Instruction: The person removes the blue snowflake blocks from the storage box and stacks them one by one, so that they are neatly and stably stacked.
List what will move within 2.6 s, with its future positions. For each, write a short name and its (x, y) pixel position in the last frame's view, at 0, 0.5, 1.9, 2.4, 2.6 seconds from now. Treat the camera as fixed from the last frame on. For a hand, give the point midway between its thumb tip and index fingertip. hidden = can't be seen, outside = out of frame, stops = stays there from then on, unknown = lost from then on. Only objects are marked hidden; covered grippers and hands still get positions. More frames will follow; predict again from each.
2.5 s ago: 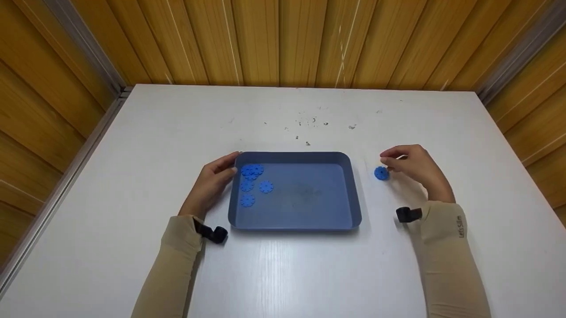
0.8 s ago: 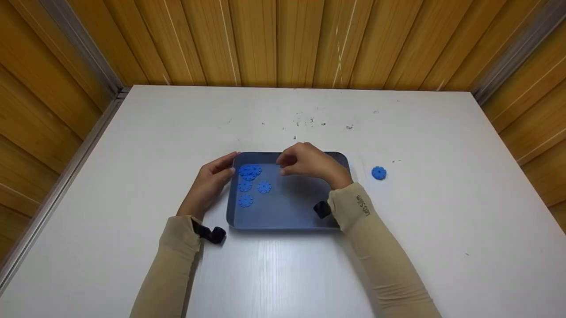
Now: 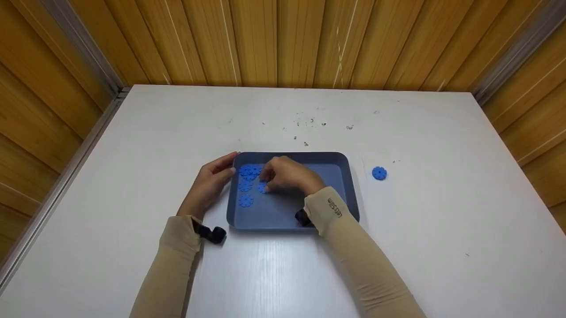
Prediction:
blue snowflake block: (263, 187) (263, 188) (269, 186) (283, 177) (292, 172)
right hand: (268, 188) (269, 191) (275, 184) (288, 176) (298, 170)

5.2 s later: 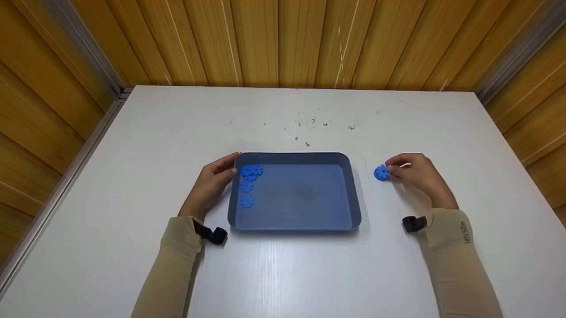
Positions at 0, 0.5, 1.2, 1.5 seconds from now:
right hand: (392, 170) (392, 170) (390, 161) (380, 153)

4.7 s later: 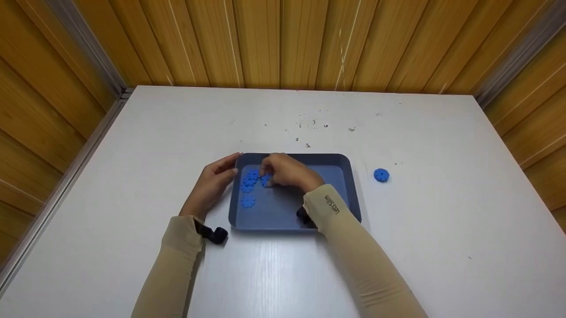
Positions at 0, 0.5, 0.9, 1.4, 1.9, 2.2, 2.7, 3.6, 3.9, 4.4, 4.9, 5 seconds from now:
blue snowflake block: (265, 180) (277, 182) (290, 178) (307, 166) (328, 162) (341, 161) (357, 163) (379, 172) stops
right hand: (270, 184) (282, 181) (293, 175) (312, 166) (335, 161) (348, 161) (366, 162) (387, 171) (393, 171) stops

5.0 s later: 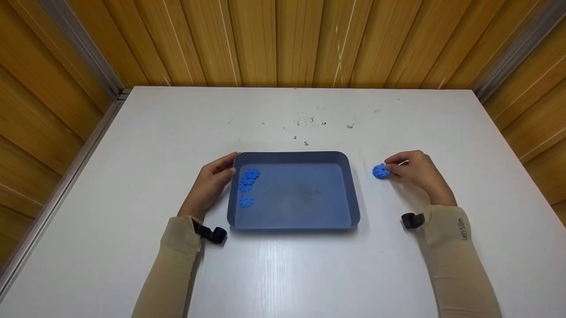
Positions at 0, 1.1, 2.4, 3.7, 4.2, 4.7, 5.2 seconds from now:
blue snowflake block: (253, 174) (253, 174) (253, 174) (253, 174) (253, 174) (255, 179) (265, 178)
right hand: (391, 168) (374, 157) (284, 161) (255, 176) (254, 180) (260, 181) (269, 177)

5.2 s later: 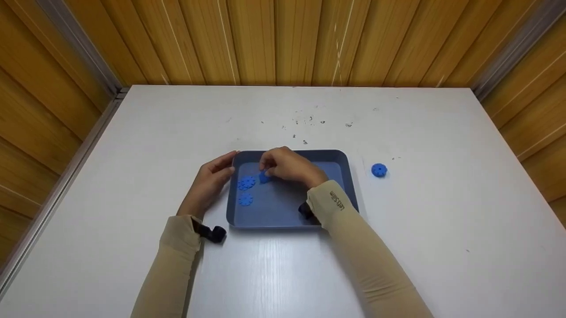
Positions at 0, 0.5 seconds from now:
blue snowflake block: (264, 177) (280, 169)
right hand: (268, 175) (284, 168)

